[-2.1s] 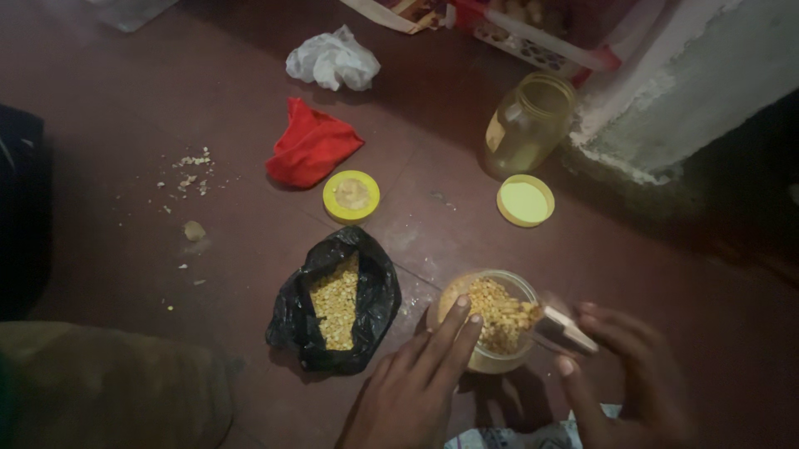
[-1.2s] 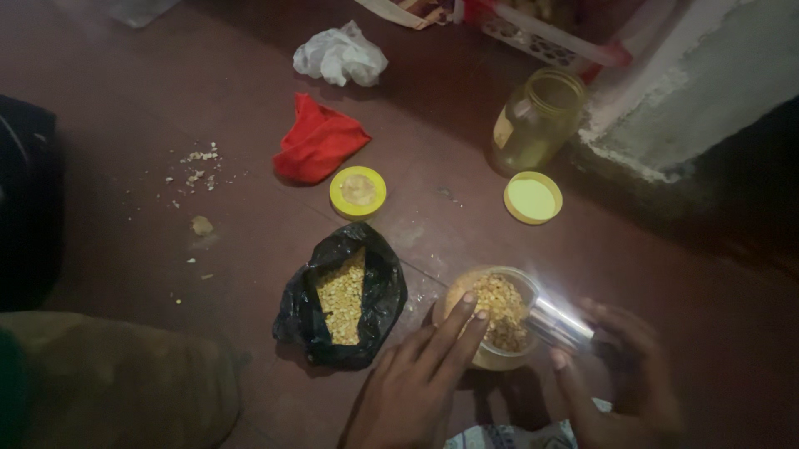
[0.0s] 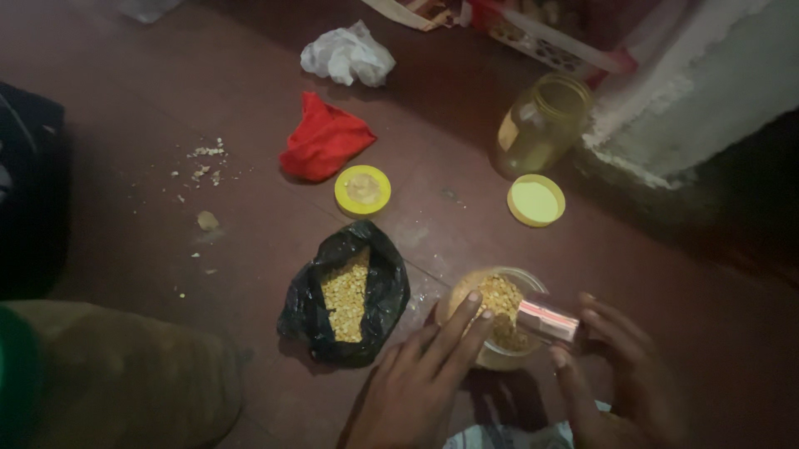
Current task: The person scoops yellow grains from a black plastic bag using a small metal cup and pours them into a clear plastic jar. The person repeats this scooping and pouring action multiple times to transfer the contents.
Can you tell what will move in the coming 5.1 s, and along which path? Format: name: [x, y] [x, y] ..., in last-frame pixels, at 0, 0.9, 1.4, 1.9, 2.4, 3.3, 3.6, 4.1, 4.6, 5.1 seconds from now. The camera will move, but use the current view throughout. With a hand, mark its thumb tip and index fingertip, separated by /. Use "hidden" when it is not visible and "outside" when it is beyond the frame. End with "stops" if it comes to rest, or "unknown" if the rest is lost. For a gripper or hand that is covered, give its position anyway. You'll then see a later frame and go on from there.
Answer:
small metal cup: [549, 322] [360, 352] [351, 324] [370, 295] [381, 287] [554, 318] [557, 317] [564, 321] [542, 318] [543, 318]
black plastic bag of yellow grains: [345, 296] [358, 278] [376, 279] [366, 296] [362, 294] [348, 286] stops
left hand: [449, 387]/[477, 317] [334, 278]/[345, 215] [401, 234]/[386, 228] [381, 246]/[376, 246] [372, 252]/[375, 235] [458, 355]/[490, 282] [453, 351]/[487, 285] [461, 343]/[487, 276] [448, 359]/[503, 288] [449, 349]/[475, 270]
right hand: [560, 362]/[592, 325] [340, 359]/[357, 324] [338, 327]/[360, 309] [357, 313]/[384, 296] [367, 303]/[385, 290] [549, 352]/[573, 326] [558, 353]/[582, 328] [557, 352]/[577, 326] [546, 350]/[562, 326] [553, 350]/[569, 323]

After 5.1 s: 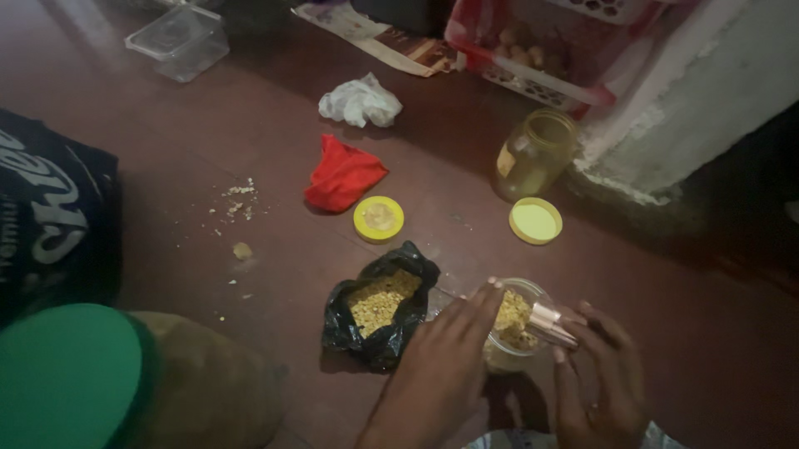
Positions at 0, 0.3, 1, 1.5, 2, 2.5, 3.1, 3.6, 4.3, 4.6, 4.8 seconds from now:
small metal cup: [553, 326] [567, 326] [561, 322] [543, 339] [408, 371] [392, 358] [376, 312] [392, 313] [539, 307] [569, 319] [568, 320]
left hand: [472, 358]/[490, 285] [481, 362]/[492, 285] [485, 365]/[492, 287] [457, 335]/[447, 273] [356, 319]/[334, 275] [346, 314]/[336, 287] [337, 295]/[341, 294] [335, 291]/[333, 283] [461, 341]/[464, 276] [490, 363]/[503, 300] [495, 366]/[502, 302]
right hand: [564, 354]/[576, 328] [565, 351]/[576, 326] [560, 351]/[568, 325] [535, 373]/[555, 346] [409, 399]/[429, 354] [396, 376]/[407, 344] [391, 347]/[391, 294] [381, 323]/[389, 295] [551, 347]/[557, 306] [592, 359]/[601, 324] [588, 358]/[595, 326]

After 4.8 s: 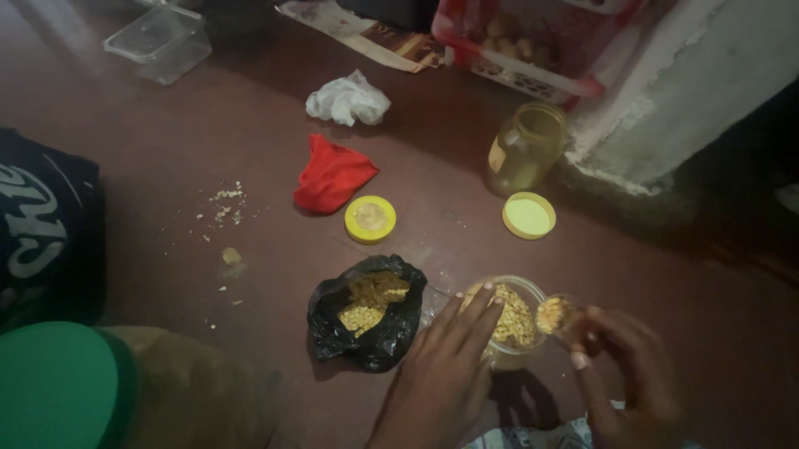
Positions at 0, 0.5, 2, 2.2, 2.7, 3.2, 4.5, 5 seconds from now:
small metal cup: [561, 319] [563, 328] [559, 324] [551, 323] [509, 392] [422, 397] stops
left hand: [487, 369]/[493, 303] [484, 376]/[490, 303] [488, 377]/[492, 304] [488, 374]/[492, 304] [381, 352]/[385, 309] [376, 372]/[387, 362] [377, 308]/[388, 289] [347, 313]/[353, 292]
right hand: [581, 357]/[588, 325] [575, 356]/[584, 326] [563, 358]/[571, 328] [559, 357]/[568, 327] [507, 396]/[532, 356] [416, 414]/[436, 383] [397, 282]/[379, 284] [395, 265]/[387, 276]

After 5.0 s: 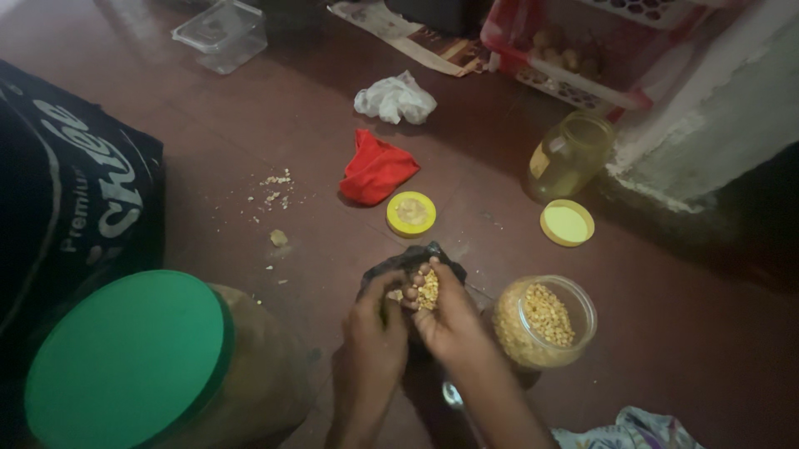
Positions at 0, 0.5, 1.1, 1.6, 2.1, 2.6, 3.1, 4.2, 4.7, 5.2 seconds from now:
small metal cup: [453, 394] [453, 394] [453, 394] [453, 394] [453, 394] [453, 394] [416, 300] [408, 288] [419, 314] [423, 324]
black plastic bag of yellow grains: [412, 293] [409, 306] [412, 307] [408, 309] [410, 302] [414, 304] [411, 297] [407, 303] [414, 312] [419, 316]
left hand: [393, 300]/[397, 282] [407, 312]/[408, 283] [416, 329]/[423, 297] [401, 332]/[354, 287] [385, 307]/[360, 266] [389, 321]/[361, 266] [382, 307]/[367, 300] [374, 288]/[364, 283] [387, 322]/[365, 297] [409, 339]/[360, 298]
right hand: [433, 261]/[425, 271] [573, 253]/[555, 278] [547, 319]/[535, 300] [435, 276]/[439, 247] [466, 250]/[460, 255] [449, 410]/[467, 350] [409, 323]/[419, 280] [411, 304]/[410, 272] [414, 319]/[422, 289] [421, 330]/[432, 305]

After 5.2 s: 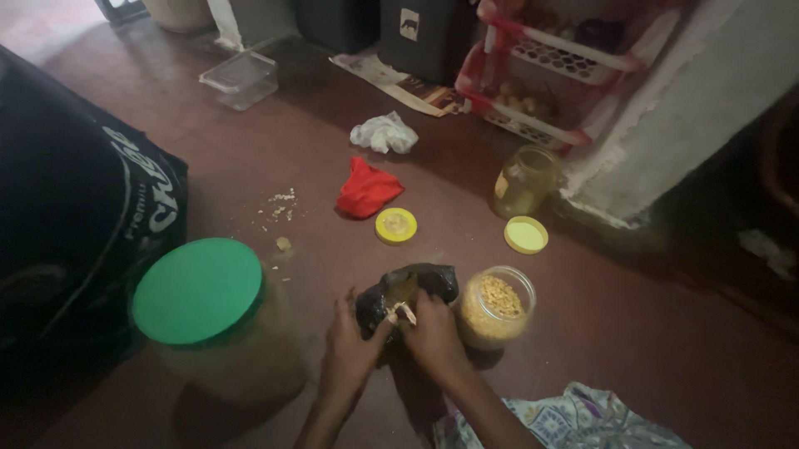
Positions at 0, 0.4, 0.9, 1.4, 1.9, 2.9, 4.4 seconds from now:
small metal cup: [406, 312] [397, 317] [395, 304] [399, 304] [523, 282] [505, 275] [400, 297]
left hand: [393, 317]/[354, 287] [369, 315]/[371, 290] [354, 296]/[365, 280] [366, 294]/[348, 274] [498, 304]/[486, 262] [391, 305]/[387, 286] [374, 296]/[384, 255]
right hand: [404, 317]/[414, 298] [406, 321]/[404, 308] [389, 312]/[397, 298] [394, 318]/[402, 299] [518, 303]/[521, 264] [503, 297]/[494, 265] [395, 301]/[404, 285]

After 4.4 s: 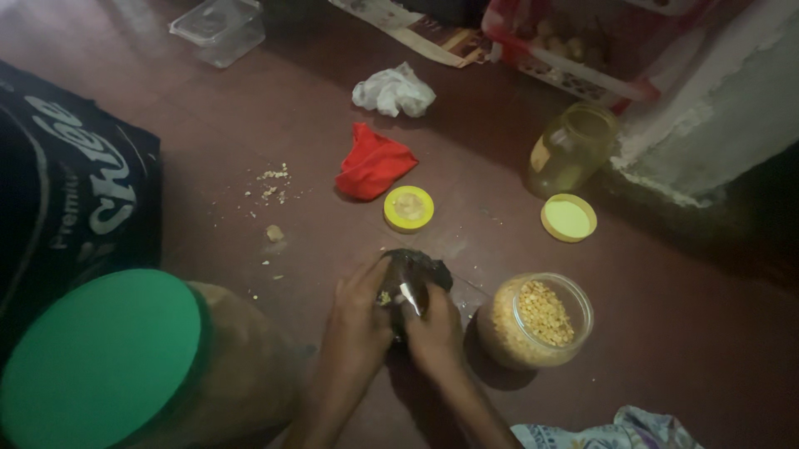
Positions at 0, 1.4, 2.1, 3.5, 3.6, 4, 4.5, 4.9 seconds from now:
small metal cup: [411, 298] [400, 294] [470, 286] [617, 316] [616, 317] [607, 312] [613, 309] [590, 314]
black plastic bag of yellow grains: [407, 292] [405, 288] [398, 275] [404, 289] stops
left hand: [377, 306]/[389, 254] [368, 279]/[370, 253] [419, 303]/[408, 257] [510, 391]/[532, 324] [509, 391]/[533, 322] [512, 392]/[534, 320] [513, 393]/[533, 325] [516, 398]/[525, 316]
right hand: [404, 301]/[415, 280] [398, 302]/[409, 272] [474, 313]/[483, 267] [595, 341]/[619, 299] [596, 341]/[622, 302] [592, 336]/[610, 294] [613, 330]/[642, 289] [581, 331]/[597, 298]

